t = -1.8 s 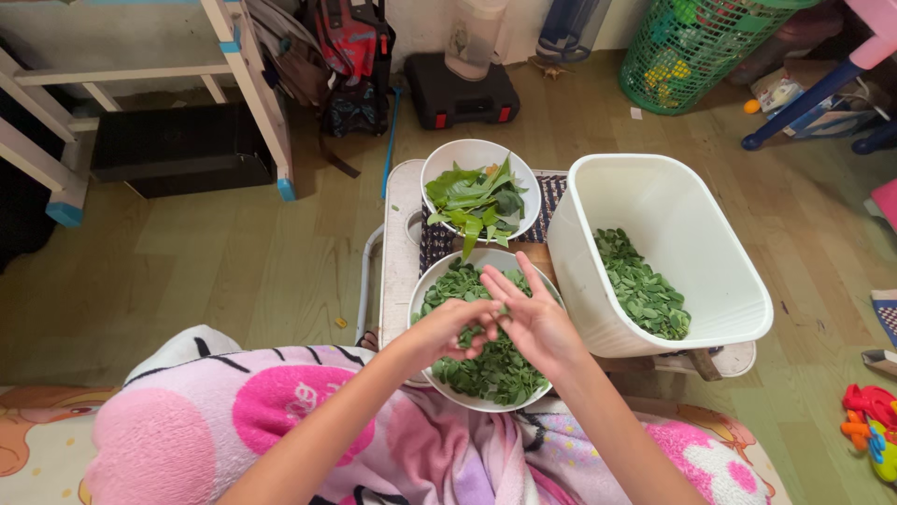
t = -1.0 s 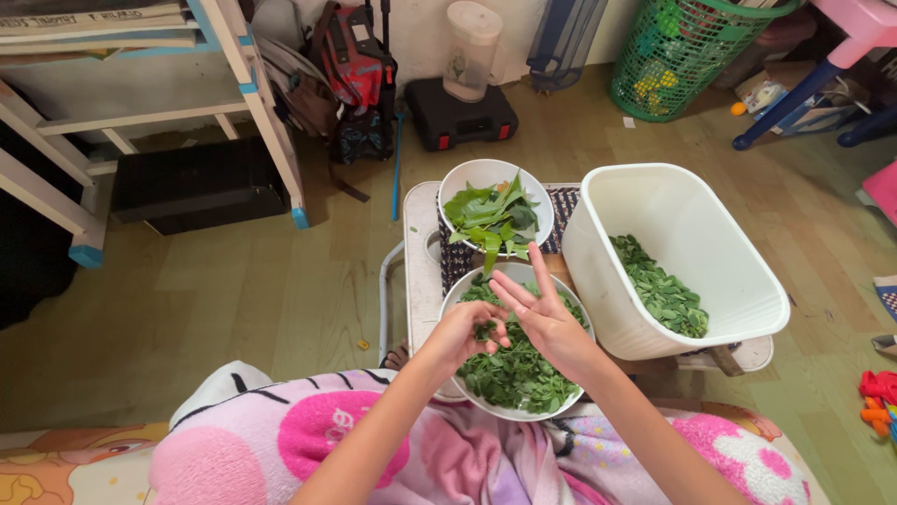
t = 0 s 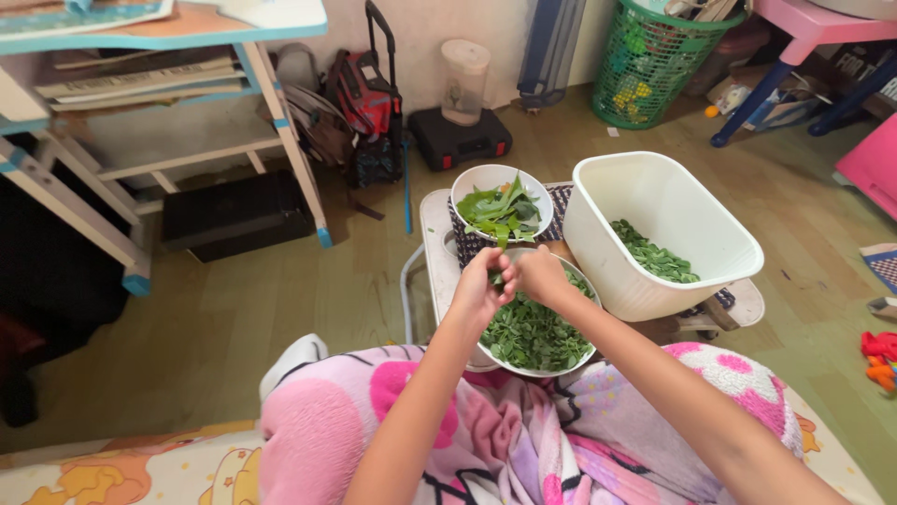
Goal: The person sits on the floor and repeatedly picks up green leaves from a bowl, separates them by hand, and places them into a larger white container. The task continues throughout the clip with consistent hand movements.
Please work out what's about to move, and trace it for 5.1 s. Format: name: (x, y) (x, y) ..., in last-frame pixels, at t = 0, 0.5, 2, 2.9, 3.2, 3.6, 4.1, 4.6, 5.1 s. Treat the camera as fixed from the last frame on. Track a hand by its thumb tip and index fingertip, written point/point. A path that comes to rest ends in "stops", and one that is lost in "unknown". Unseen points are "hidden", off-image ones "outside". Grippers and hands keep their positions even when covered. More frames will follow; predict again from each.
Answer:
small sprig of green leaves: (498, 279) (484, 253) (496, 316) (499, 314) (502, 314) (501, 317) (499, 315) (506, 316) (511, 317)
left hand: (496, 251)/(498, 267) (474, 228)/(491, 228) (506, 300)/(518, 310) (510, 296)/(521, 306) (514, 299)/(523, 310) (513, 301)/(524, 312) (507, 296)/(520, 306) (513, 293)/(527, 305) (520, 294)/(532, 308)
right hand: (515, 287)/(514, 284) (512, 261)/(517, 255) (537, 282)/(530, 290) (537, 280)/(525, 284) (527, 291)/(520, 296) (543, 259)/(536, 263) (531, 282)/(522, 277) (529, 294)/(524, 300) (536, 295)/(528, 298)

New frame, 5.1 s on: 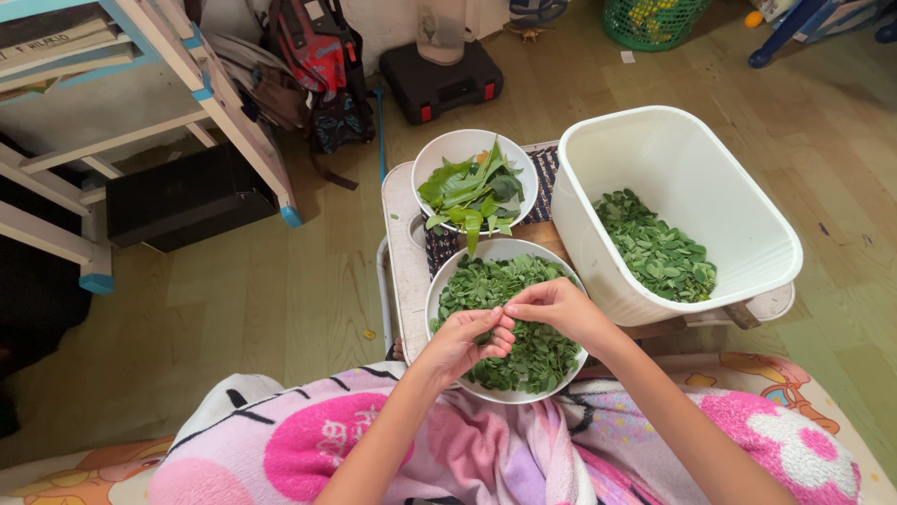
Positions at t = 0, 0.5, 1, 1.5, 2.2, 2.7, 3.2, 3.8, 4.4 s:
small sprig of green leaves: (484, 337) (479, 326) (596, 181) hidden hidden hidden hidden hidden hidden
small sprig of green leaves: hidden hidden hidden hidden hidden (502, 278) (485, 306) (499, 304) (489, 314)
left hand: (494, 309)/(509, 325) (483, 299)/(501, 309) (588, 149)/(624, 151) (493, 212)/(502, 211) (409, 329)/(422, 318) (442, 309)/(449, 298) (480, 321)/(481, 296) (457, 303)/(456, 313) (492, 317)/(482, 309)
right hand: (512, 310)/(505, 312) (518, 295)/(514, 296) (517, 291)/(508, 272) (518, 305)/(505, 294) (492, 279)/(486, 257) (506, 274)/(507, 270) (500, 303)/(495, 305) (516, 294)/(497, 294) (505, 305)/(495, 271)

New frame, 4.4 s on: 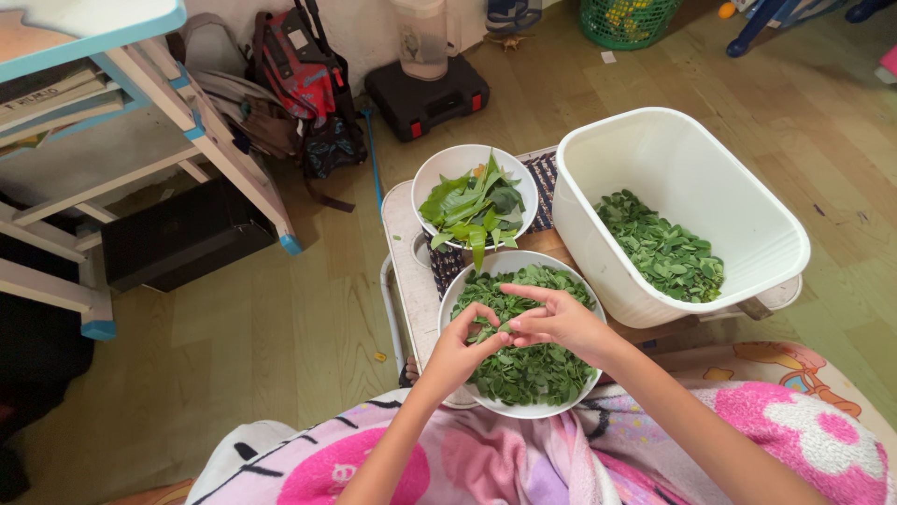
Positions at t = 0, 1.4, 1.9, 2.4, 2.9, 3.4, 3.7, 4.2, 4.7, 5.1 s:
small sprig of green leaves: (502, 331) (489, 353) (487, 352) (489, 353) (487, 348) (488, 343) (496, 349) (502, 339) (517, 321) (513, 317)
left hand: (505, 334)/(495, 327) (488, 323)/(499, 335) (490, 325)/(504, 337) (493, 326)/(502, 338) (490, 322)/(502, 330) (472, 313)/(505, 318) (476, 312)/(513, 320) (491, 323)/(518, 335) (487, 325)/(515, 339) (494, 317)/(518, 333)
right hand: (518, 322)/(504, 287) (509, 311)/(498, 302) (507, 327)/(504, 326) (506, 322)/(509, 306) (508, 327)/(507, 321) (508, 336)/(502, 327) (504, 331)/(499, 321) (507, 321)/(506, 321) (531, 291)/(528, 299) (523, 301)/(519, 304)

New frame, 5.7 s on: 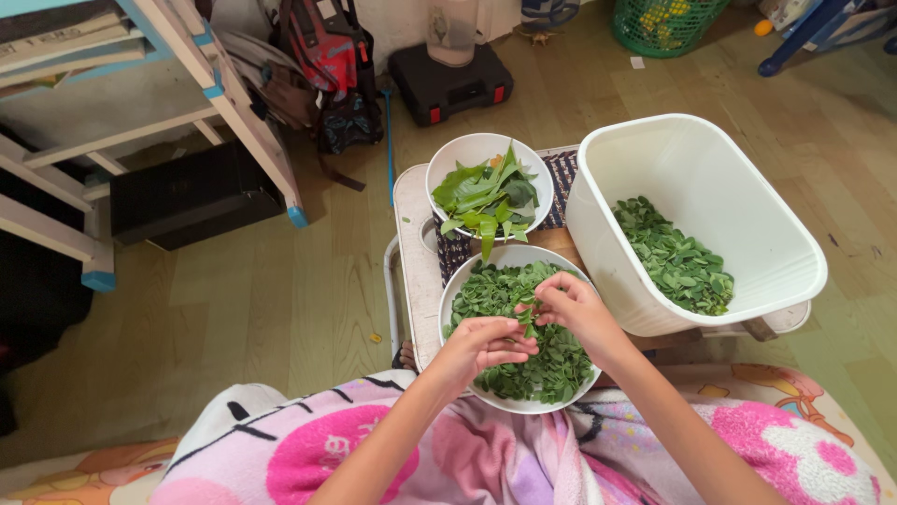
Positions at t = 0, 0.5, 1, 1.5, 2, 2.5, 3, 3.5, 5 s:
small sprig of green leaves: (527, 317) (525, 314) (527, 314) (494, 343) (493, 336) (490, 340) (491, 338) (507, 321) (480, 337)
left hand: (508, 322)/(523, 330) (513, 331)/(523, 337) (504, 332)/(509, 345) (491, 325)/(489, 342) (489, 320)/(500, 323) (488, 314)/(505, 317) (499, 315)/(512, 327) (492, 312)/(503, 321) (479, 310)/(485, 322)
right hand: (543, 290)/(537, 293) (546, 284)/(537, 285) (528, 323)/(517, 277) (539, 291)/(531, 278) (508, 339)/(489, 321) (513, 332)/(493, 315) (523, 315)/(515, 304) (528, 312)/(516, 286) (518, 311)/(508, 295)

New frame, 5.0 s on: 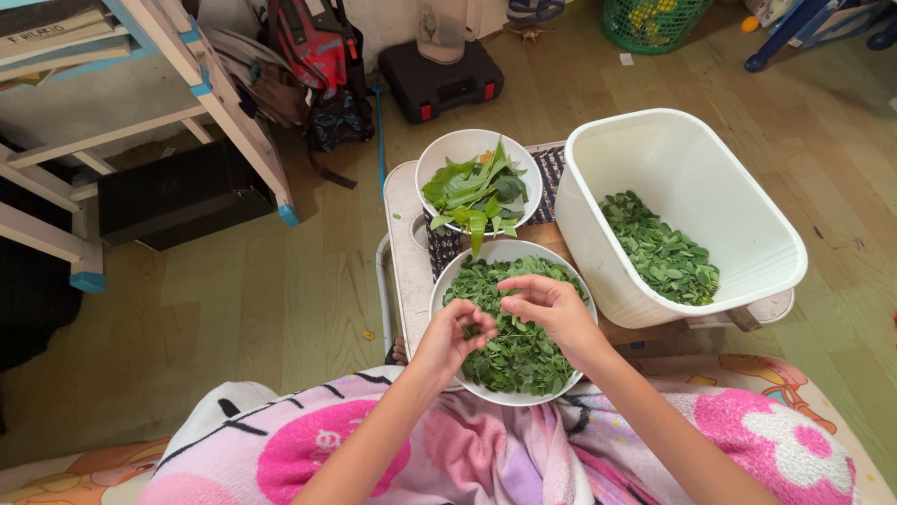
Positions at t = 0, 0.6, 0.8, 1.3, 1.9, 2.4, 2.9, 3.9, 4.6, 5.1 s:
small sprig of green leaves: (471, 330) (493, 321) (490, 325) (481, 329) stops
left hand: (470, 302)/(475, 315) (496, 310)/(513, 311) (496, 310)/(511, 312) (482, 307)/(496, 309) (492, 309)/(508, 318) (485, 309)/(494, 323) (492, 314)/(504, 323) (482, 309)/(477, 327) (475, 298)/(481, 322) (471, 300)/(492, 307)
right hand: (509, 303)/(499, 288) (515, 294)/(516, 261) (517, 289)/(515, 258) (489, 321)/(477, 296) (515, 304)/(507, 306) (520, 302)/(515, 304) (516, 304)/(516, 309) (508, 312)/(500, 314) (506, 309)/(499, 311) (497, 315)/(494, 314)

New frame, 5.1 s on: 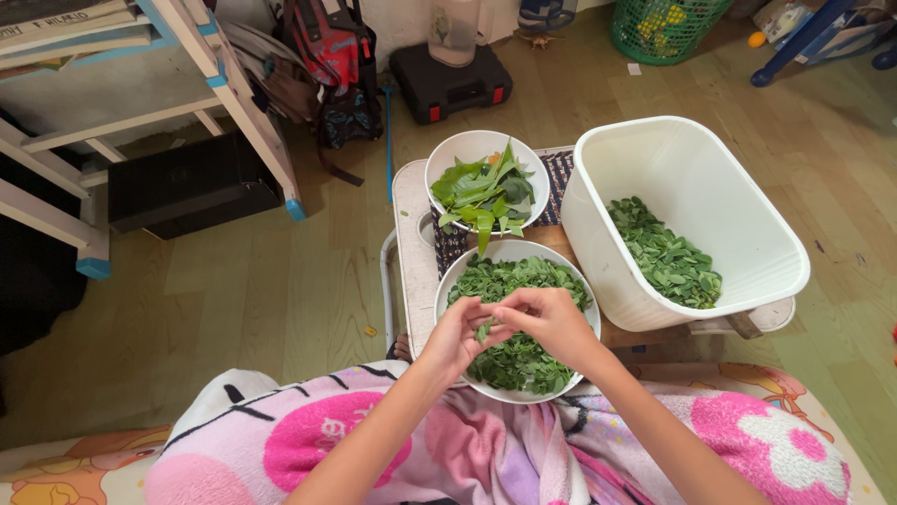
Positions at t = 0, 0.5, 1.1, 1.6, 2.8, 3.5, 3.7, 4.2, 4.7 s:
small sprig of green leaves: (484, 330) (489, 327) (489, 332) (487, 333) (491, 338) (475, 332) (472, 327) (691, 241) hidden
left hand: (475, 299)/(496, 307) (493, 303)/(511, 323) (503, 310)/(512, 326) (502, 310)/(511, 324) (506, 314)/(522, 326) (480, 313)/(485, 325) (479, 300)/(482, 313) (713, 229)/(700, 216) (488, 267)/(487, 234)
right hand: (501, 314)/(498, 313) (514, 304)/(514, 316) (518, 301)/(521, 312) (515, 305)/(516, 315) (518, 301)/(517, 310) (529, 295)/(519, 286) (527, 297)/(518, 270) (534, 298)/(522, 285) (554, 291)/(541, 278)

